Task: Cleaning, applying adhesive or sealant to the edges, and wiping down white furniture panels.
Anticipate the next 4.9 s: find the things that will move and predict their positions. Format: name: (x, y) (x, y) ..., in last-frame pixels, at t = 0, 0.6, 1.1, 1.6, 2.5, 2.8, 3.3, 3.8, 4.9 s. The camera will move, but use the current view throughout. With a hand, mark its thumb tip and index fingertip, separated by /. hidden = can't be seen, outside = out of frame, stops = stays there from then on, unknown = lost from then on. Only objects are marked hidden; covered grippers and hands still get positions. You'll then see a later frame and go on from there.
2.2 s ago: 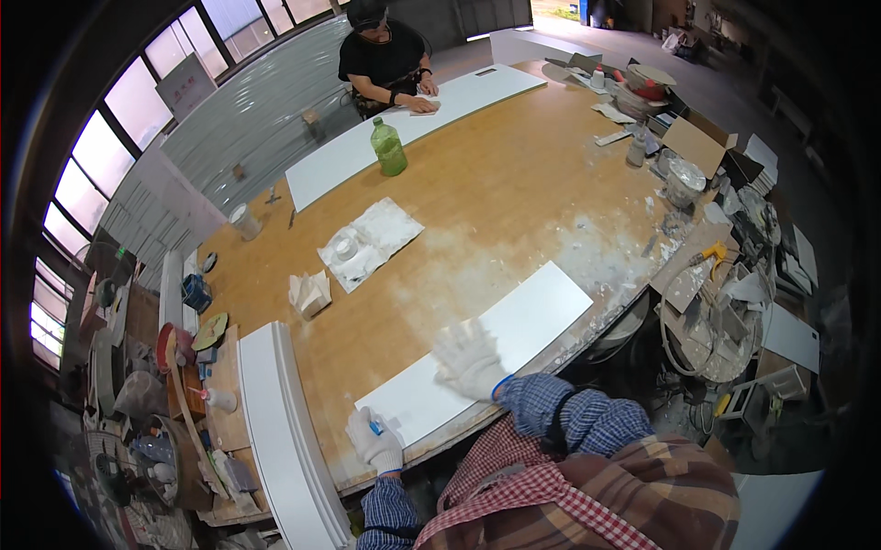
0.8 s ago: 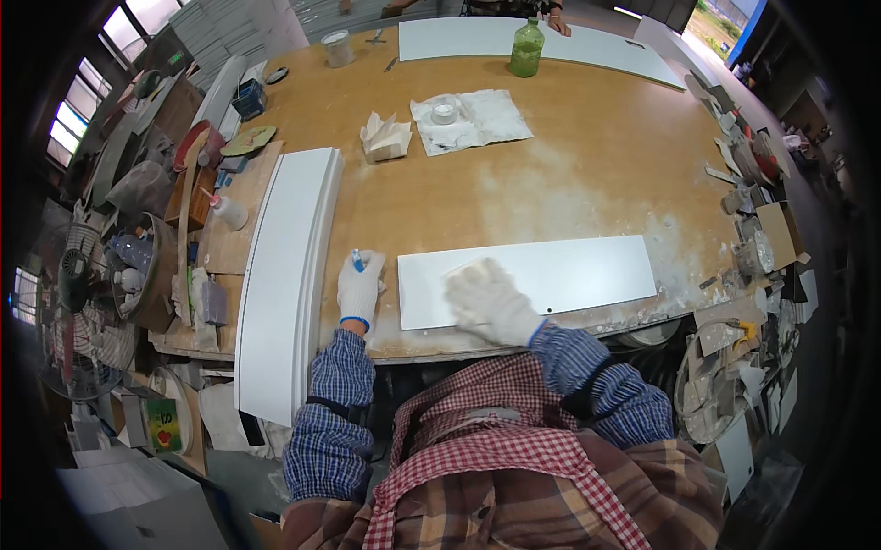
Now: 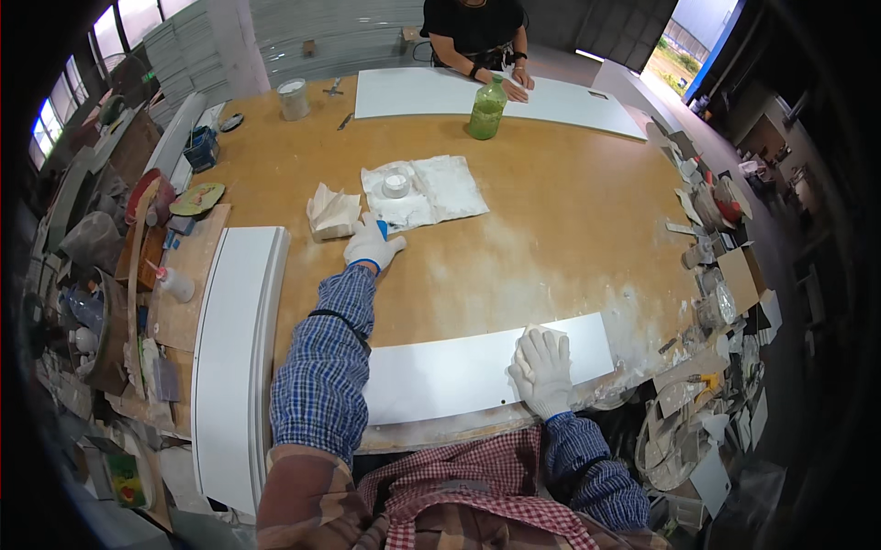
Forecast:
white grooved furniture panel: (485, 371) (480, 370) (480, 370) (480, 370) (502, 363) (505, 361) (515, 363) (505, 361) (481, 371)
folded cream wiping cloth: (531, 349) (412, 345) (390, 442) (399, 373) (512, 351) (599, 331) (613, 343) (568, 325) (528, 322)
left hand: (398, 240)/(368, 219) (365, 415)/(353, 387) (362, 416)/(327, 380) (330, 408)/(316, 386) (349, 390)/(338, 364) (346, 387)/(334, 364) (350, 389)/(340, 365) (347, 390)/(335, 364) (331, 409)/(314, 387)
right hand: (513, 369)/(525, 342) (396, 379)/(396, 347) (399, 439)/(389, 432) (383, 401)/(378, 380) (493, 371)/(501, 360) (570, 338)/(582, 331) (584, 353)/(597, 343) (552, 340)/(557, 322) (502, 336)/(511, 314)

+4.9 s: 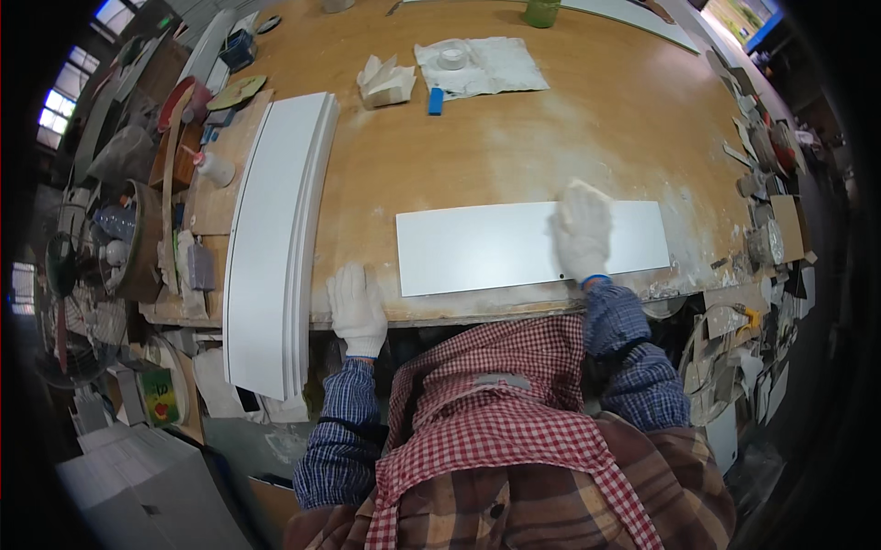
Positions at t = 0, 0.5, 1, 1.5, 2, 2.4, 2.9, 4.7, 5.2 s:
white grooved furniture panel: (537, 245) (534, 244) (532, 244) (536, 240) (573, 232) (570, 240) (546, 280) (543, 269) (539, 268)
folded cream wiping cloth: (585, 203) (475, 255) (471, 215) (594, 220) (531, 207) (668, 229) (686, 269) (431, 306) (545, 273)
left hand: (373, 288)/(356, 265) (363, 288)/(352, 266) (376, 244)/(376, 229) (399, 279)/(396, 262) (403, 258)/(389, 230) (403, 263)/(388, 234) (390, 335)/(412, 307) (379, 319)/(441, 314) (391, 309)/(452, 316)
right hand: (557, 215)/(567, 193) (485, 289)/(474, 268) (464, 253)/(461, 229) (565, 246)/(570, 227) (501, 232)/(506, 226) (630, 228)/(643, 216) (697, 275)/(685, 260) (433, 337)/(424, 317) (536, 308)/(528, 283)

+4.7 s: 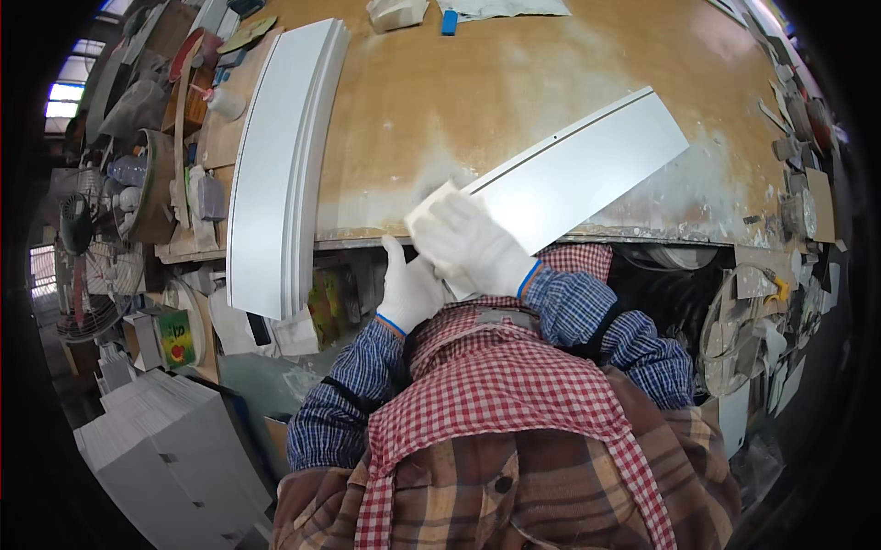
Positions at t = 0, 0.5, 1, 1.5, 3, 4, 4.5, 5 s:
white grooved furniture panel: (562, 186) (557, 185) (566, 179) (561, 175) (560, 173) (536, 159) (304, 199) (213, 216)
folded cream wiping cloth: (435, 214) (562, 186) (458, 262) (672, 126) (569, 179) (727, 164) stops
left hand: (387, 237)/(454, 236) (399, 226)/(466, 239) (391, 229)/(465, 240) (441, 244)/(452, 241) (449, 248)/(466, 248) (397, 259)/(415, 243) (295, 341)/(312, 323) (245, 368)/(248, 342)
right hand: (440, 254)/(431, 230) (554, 232)/(546, 202) (472, 302)/(464, 283) (653, 138)/(660, 123) (561, 228)/(559, 201) (685, 167)/(665, 152) (339, 173)/(342, 169) (285, 206)/(282, 174)

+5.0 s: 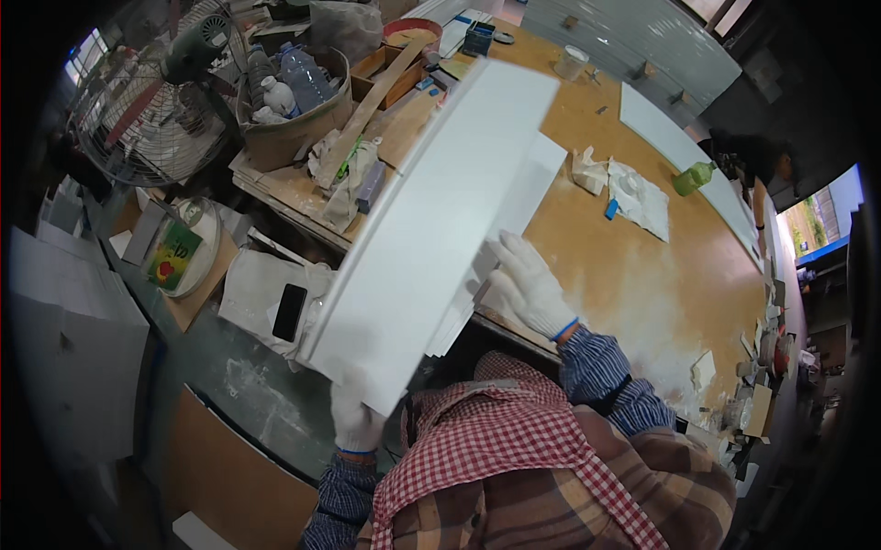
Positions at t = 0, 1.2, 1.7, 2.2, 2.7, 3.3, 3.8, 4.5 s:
white grooved furniture panel: (429, 227) (490, 221) (486, 230) (488, 249) (482, 286) (452, 306) (502, 324) (545, 339)
stack of white panels: (512, 214) (512, 214) (484, 208) (477, 238) (475, 271) (459, 294) (517, 303) (571, 312)
left hand: (367, 381)/(367, 354) (385, 339)/(392, 340) (338, 360)/(361, 363) (384, 325)/(399, 317) (361, 362)/(379, 347) (305, 350)/(327, 345) (326, 300)/(345, 296) (456, 216)/(466, 222)
right hand: (497, 274)/(502, 246) (546, 202)/(539, 220) (548, 133)/(544, 145) (539, 132)/(526, 148) (521, 195)/(508, 211) (530, 204)/(513, 228) (607, 286)/(593, 286) (652, 324)/(644, 325)

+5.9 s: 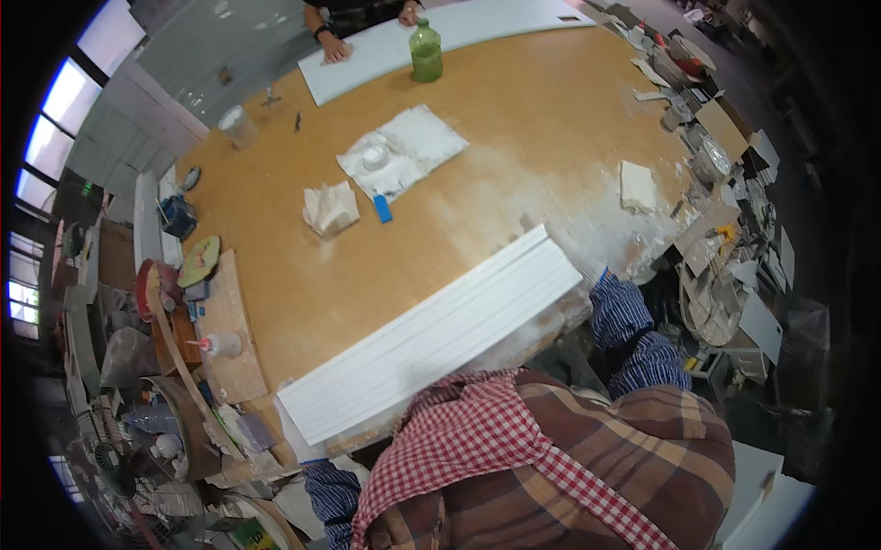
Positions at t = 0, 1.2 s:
white grooved furniture panel: (449, 355) (416, 362)
stack of white panels: (435, 335) (400, 343)
left hand: (276, 399)/(289, 381) (286, 384)/(293, 369)
right hand: (548, 226)/(522, 229) (407, 384)/(382, 333)

